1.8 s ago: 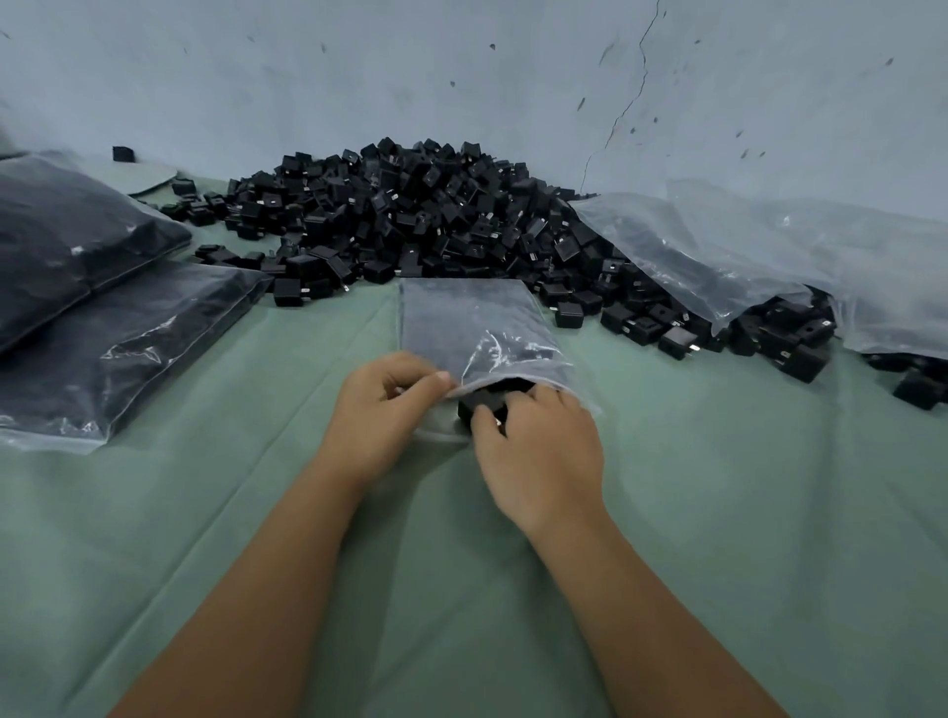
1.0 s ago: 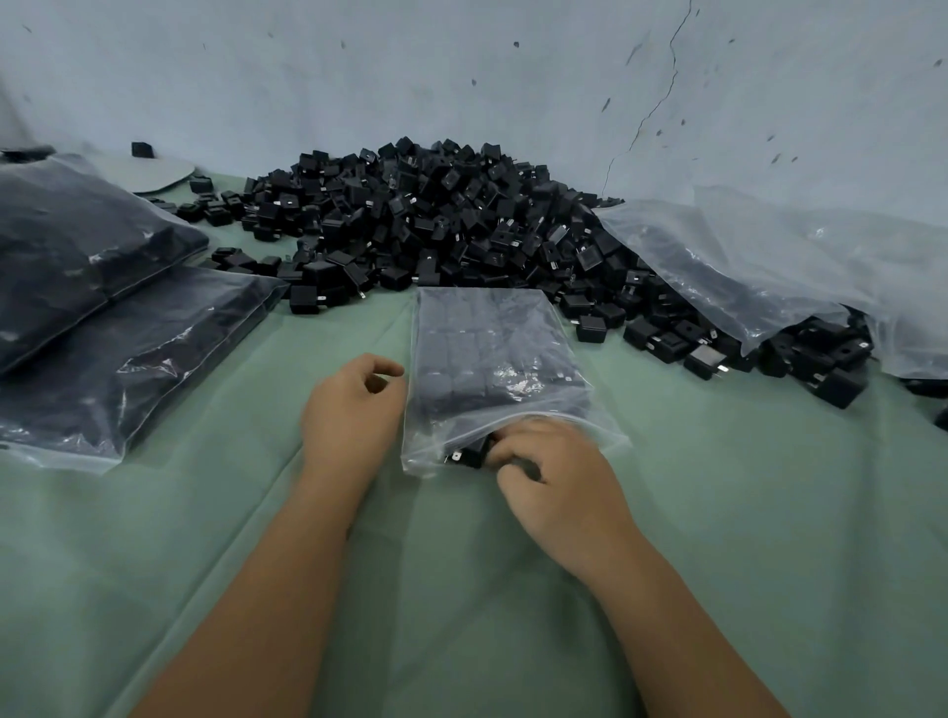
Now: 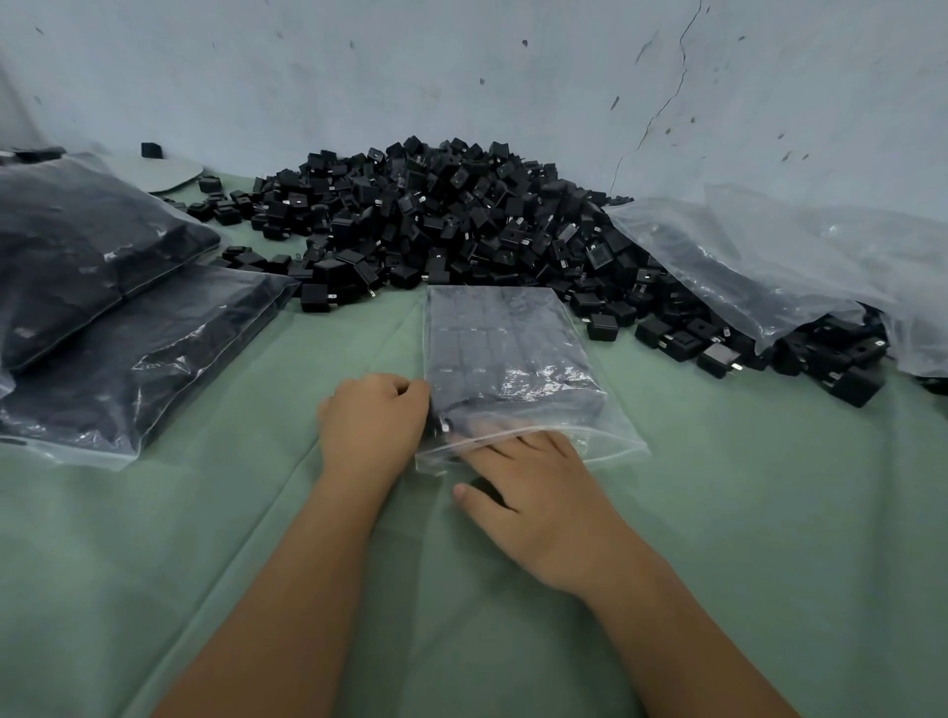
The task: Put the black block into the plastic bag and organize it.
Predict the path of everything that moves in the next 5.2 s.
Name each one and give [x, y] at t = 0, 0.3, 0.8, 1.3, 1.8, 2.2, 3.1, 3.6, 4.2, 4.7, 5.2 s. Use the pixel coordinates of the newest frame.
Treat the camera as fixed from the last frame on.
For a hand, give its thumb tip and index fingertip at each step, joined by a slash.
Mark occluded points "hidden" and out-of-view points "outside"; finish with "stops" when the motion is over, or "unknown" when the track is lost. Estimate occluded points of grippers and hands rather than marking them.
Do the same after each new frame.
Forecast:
black charger block: [718, 360] [718, 360] [718, 360] [719, 352] [665, 365] [518, 447] hidden hidden hidden hidden hidden
black charger block: [603, 327] [603, 327] [603, 327] [603, 327] [603, 327] [603, 327] [603, 327] [603, 327] [609, 340] [648, 398] [507, 423]
left hand: [409, 385]/[396, 420] [439, 392]/[419, 429] [445, 388]/[421, 360] [443, 389]/[435, 360] [442, 386]/[451, 360] [503, 424]/[487, 410] [433, 353]/[453, 363] [473, 406]/[491, 413] [469, 400]/[494, 410] [534, 443]/[512, 405] [485, 376]/[488, 406]
right hand: [455, 480]/[439, 430] [445, 475]/[431, 425] [605, 359]/[599, 397] [673, 375]/[695, 337] [652, 376]/[676, 342] [502, 450]/[514, 418] [486, 449]/[472, 417] [638, 331]/[617, 337] [589, 345]/[596, 328] [632, 398]/[629, 375] [504, 447]/[504, 425]

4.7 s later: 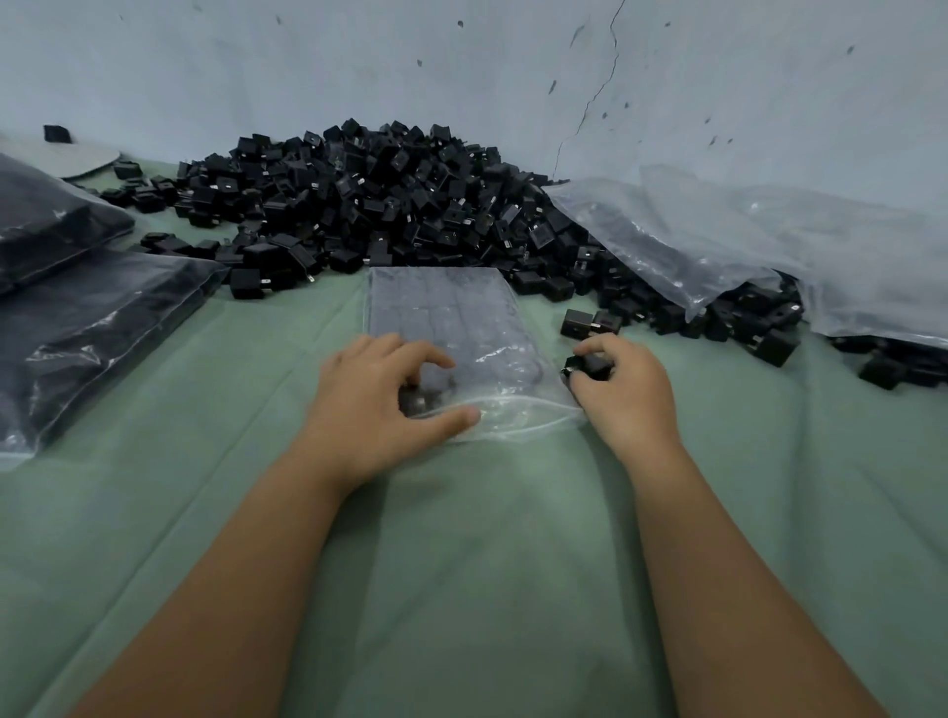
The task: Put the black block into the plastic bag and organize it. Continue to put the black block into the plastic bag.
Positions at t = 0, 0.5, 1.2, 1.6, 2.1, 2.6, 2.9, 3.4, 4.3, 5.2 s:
clear zip bag of black blocks: [456, 343] [445, 327] [446, 326] [452, 338] [453, 338] [447, 330] [449, 330] [450, 331] [448, 320] [450, 337]
black charger block: [588, 366] [447, 393] hidden hidden hidden hidden hidden hidden hidden hidden
black charger block: [578, 324] [578, 324] [578, 324] [578, 324] [570, 330] [487, 394] [484, 400] [502, 393] [494, 379] hidden
black charger block: [606, 321] [606, 321] [606, 321] [606, 321] [606, 321] [606, 321] [606, 321] [606, 321] [606, 321] [609, 341]
left hand: [473, 410]/[453, 377] [425, 350]/[429, 380] [446, 382]/[441, 381] [457, 381]/[450, 386] [467, 375]/[450, 394] [454, 356]/[441, 397] [459, 360]/[446, 387] [469, 377]/[456, 371] [512, 382]/[491, 372] [516, 375]/[521, 369]
right hand: [574, 367]/[570, 345] [445, 419]/[445, 397] [476, 388]/[453, 374] [590, 300]/[580, 264] [564, 340]/[574, 324] [468, 401]/[495, 383] [478, 408]/[498, 392] [507, 397]/[518, 387] [524, 378]/[504, 352] [591, 348]/[615, 308]

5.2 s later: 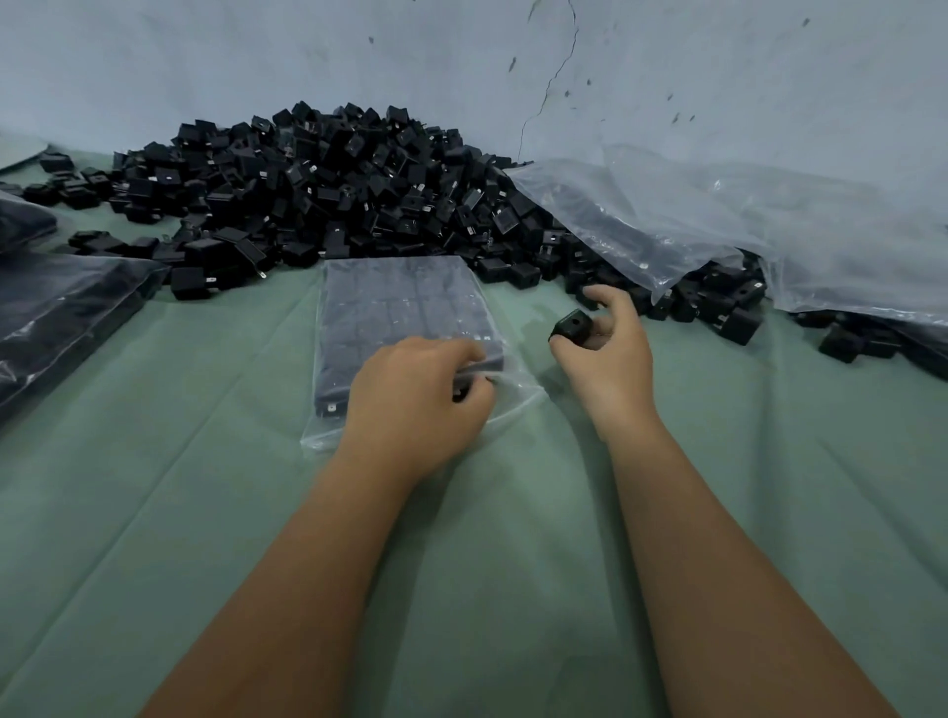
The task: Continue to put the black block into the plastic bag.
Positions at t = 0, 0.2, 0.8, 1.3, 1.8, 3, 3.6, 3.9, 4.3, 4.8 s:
clear zip bag of black blocks: [406, 333] [403, 333] [401, 333] [403, 336] [404, 333] [404, 332] [422, 347] [422, 345] [431, 340] [423, 328]
black charger block: [573, 329] [581, 346] [492, 379] [500, 418] [510, 408] hidden hidden hidden hidden hidden
black charger block: hidden hidden hidden hidden hidden hidden hidden [595, 326] [594, 344] [455, 399]
left hand: [477, 370]/[483, 362] [461, 348]/[462, 364] [454, 346]/[457, 363] [462, 390]/[479, 361] [479, 405]/[479, 359] [492, 396]/[490, 391] [526, 388]/[535, 380] [517, 390]/[519, 391] [491, 404]/[509, 372] [427, 358]/[434, 354]
right hand: [557, 336]/[579, 294] [554, 345]/[568, 311] [496, 396]/[470, 344] [473, 424]/[507, 405] [481, 410]/[528, 384] [514, 387]/[514, 384] [620, 324]/[645, 288] [574, 339]/[578, 306] [588, 359]/[587, 323] [460, 425]/[451, 380]

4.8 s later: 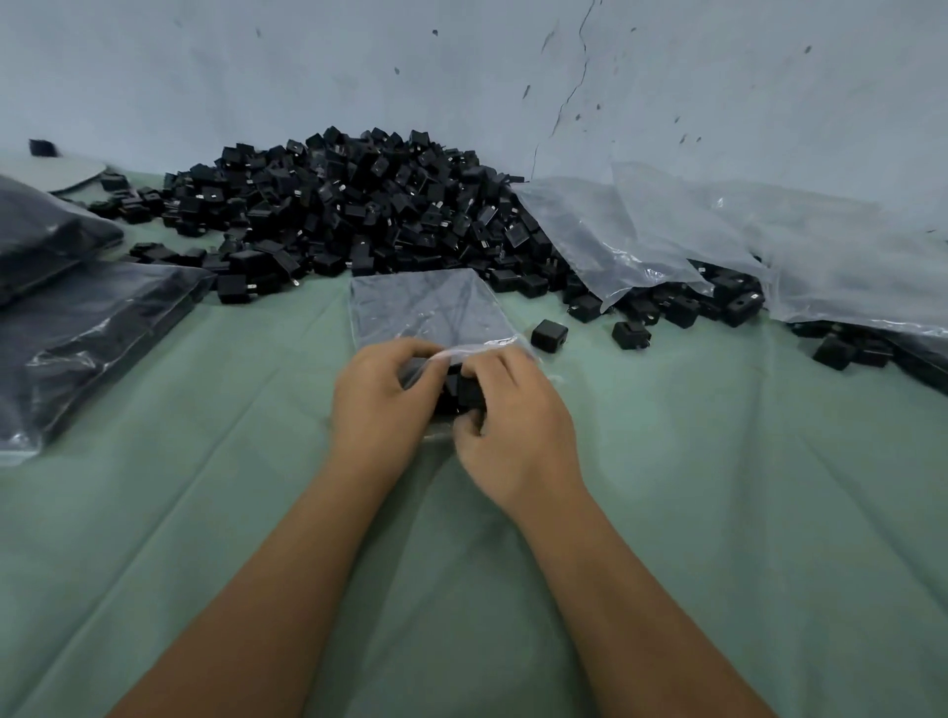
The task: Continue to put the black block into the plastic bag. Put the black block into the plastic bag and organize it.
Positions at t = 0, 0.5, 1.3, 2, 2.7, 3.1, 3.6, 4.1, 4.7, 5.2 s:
black charger block: [465, 391] [446, 402] [437, 436] [471, 378] [458, 372] [455, 370] hidden hidden hidden hidden
left hand: [442, 355]/[448, 352] [434, 353]/[440, 352] [433, 355]/[443, 357] [442, 368]/[456, 358] [431, 361]/[443, 352] [430, 364]/[441, 349] [428, 367]/[429, 356] [437, 349]/[438, 350] [438, 347]/[439, 352] [443, 353]/[445, 353]
right hand: [470, 414]/[462, 374] [469, 403]/[452, 391] [415, 455]/[419, 423] [455, 389]/[474, 387] [472, 405]/[456, 393] [473, 395]/[459, 388] [442, 397]/[430, 392] [384, 324]/[405, 297] [379, 301]/[392, 284] [377, 306]/[381, 287]

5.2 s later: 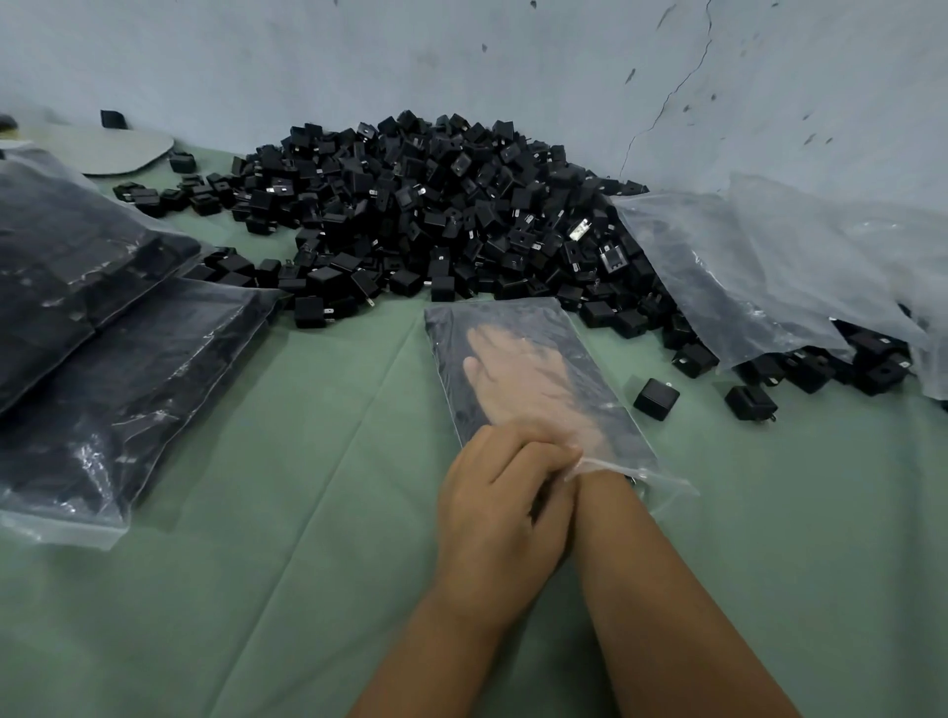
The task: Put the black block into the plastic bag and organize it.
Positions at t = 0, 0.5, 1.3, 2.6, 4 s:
black charger block: [656, 398] [656, 398] [656, 398] [548, 469] [536, 465]
left hand: [565, 456]/[566, 455] [520, 445]/[530, 432] [511, 457]/[514, 458] [531, 477]/[522, 453] [509, 437]/[512, 430]
right hand: [468, 355]/[469, 326] [521, 475]/[511, 428] [676, 424]/[676, 362] [549, 456]/[566, 478] [540, 491]/[539, 477]

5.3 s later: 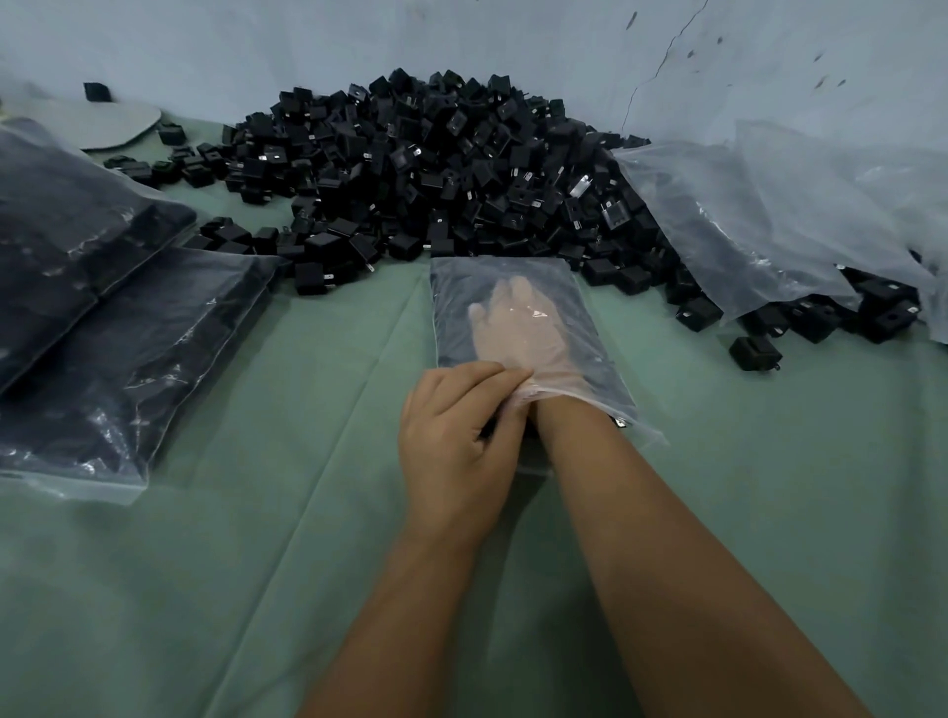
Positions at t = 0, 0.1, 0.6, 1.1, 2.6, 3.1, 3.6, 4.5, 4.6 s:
clear zip bag of black blocks: [521, 348] [524, 349] [527, 343] [535, 363] [535, 364] [529, 355] [526, 350] [519, 340] [519, 341]
black charger block: [754, 352] [754, 352] [754, 352] [753, 353] [569, 450] [534, 410] [533, 403] hidden hidden
left hand: [519, 385]/[520, 367] [522, 383]/[525, 367] [513, 386]/[518, 379] [521, 388]/[516, 397] [512, 381]/[517, 388] [511, 380]/[517, 381] [515, 378]/[522, 383] [515, 380]/[525, 372] [515, 380]/[526, 370]
right hand: [498, 328]/[502, 319] [501, 329]/[497, 317] [502, 410]/[494, 412] [756, 364]/[769, 326] [612, 424]/[592, 434] [545, 459]/[541, 414] [540, 461]/[527, 418] [490, 303]/[523, 290] [486, 310]/[521, 279]

